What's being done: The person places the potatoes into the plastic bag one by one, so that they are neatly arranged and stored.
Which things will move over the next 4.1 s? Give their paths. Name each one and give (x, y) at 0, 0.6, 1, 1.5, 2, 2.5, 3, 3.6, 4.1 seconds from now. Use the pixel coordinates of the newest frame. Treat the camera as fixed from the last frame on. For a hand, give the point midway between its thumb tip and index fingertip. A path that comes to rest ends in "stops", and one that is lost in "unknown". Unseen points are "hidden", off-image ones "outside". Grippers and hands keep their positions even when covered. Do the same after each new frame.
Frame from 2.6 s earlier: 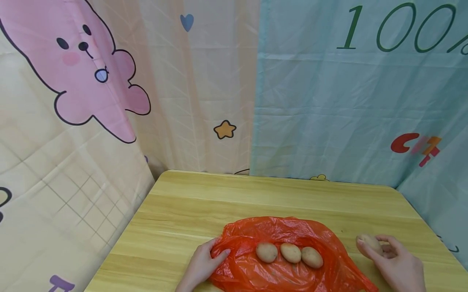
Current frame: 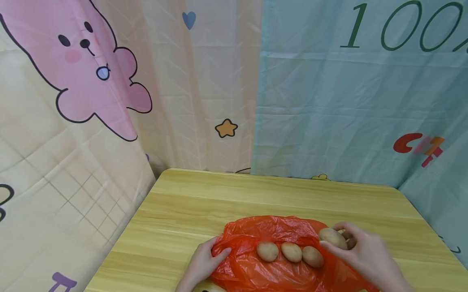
oval brown potato: (333, 239) (318, 242) (307, 246) (296, 249) (290, 253) (285, 259) (283, 262) (282, 266) (282, 267)
right hand: (326, 239) (310, 244) (300, 249) (290, 252) (284, 257) (279, 261) (278, 266) stops

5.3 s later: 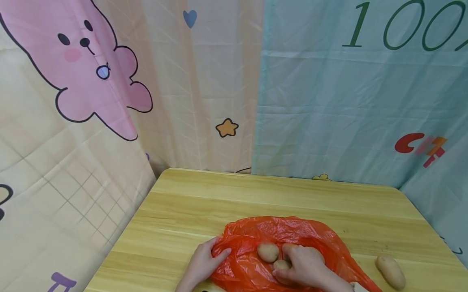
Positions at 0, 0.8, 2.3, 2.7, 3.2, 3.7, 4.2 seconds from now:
right hand: (280, 271) (279, 271) (279, 268) (284, 264) (296, 245) (321, 233) (345, 227)

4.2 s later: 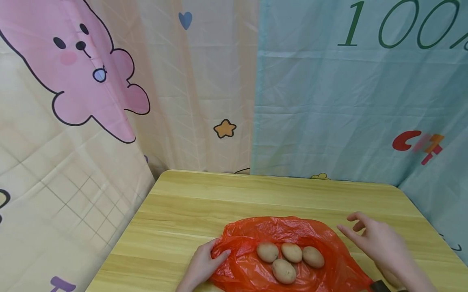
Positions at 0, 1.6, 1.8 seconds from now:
right hand: (343, 226) (380, 255) (380, 258)

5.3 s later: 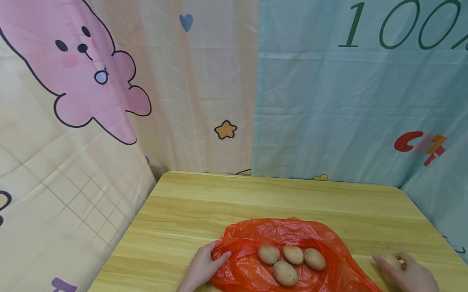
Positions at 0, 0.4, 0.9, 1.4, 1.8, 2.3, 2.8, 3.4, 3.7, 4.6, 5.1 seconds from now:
long tan potato: (392, 269) (392, 266) (391, 261) (390, 258) (387, 256) (381, 253) (373, 253) (362, 253) (354, 254) (332, 258) (323, 261)
right hand: (388, 265) (388, 258) (387, 253) (386, 249) (382, 245) (375, 242) (364, 242) (351, 244) (344, 246) (320, 252) (312, 257)

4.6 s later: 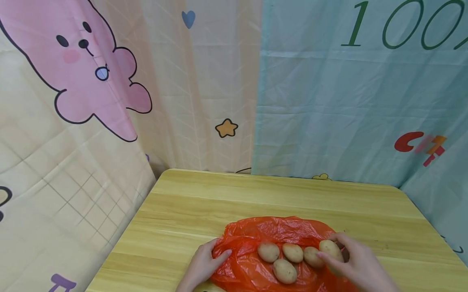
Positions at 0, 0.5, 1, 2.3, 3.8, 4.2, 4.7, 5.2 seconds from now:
long tan potato: (332, 256) (323, 259) (316, 263) (311, 270) (308, 273) stops
right hand: (320, 251) (312, 255) (308, 261) (301, 267) (300, 271) stops

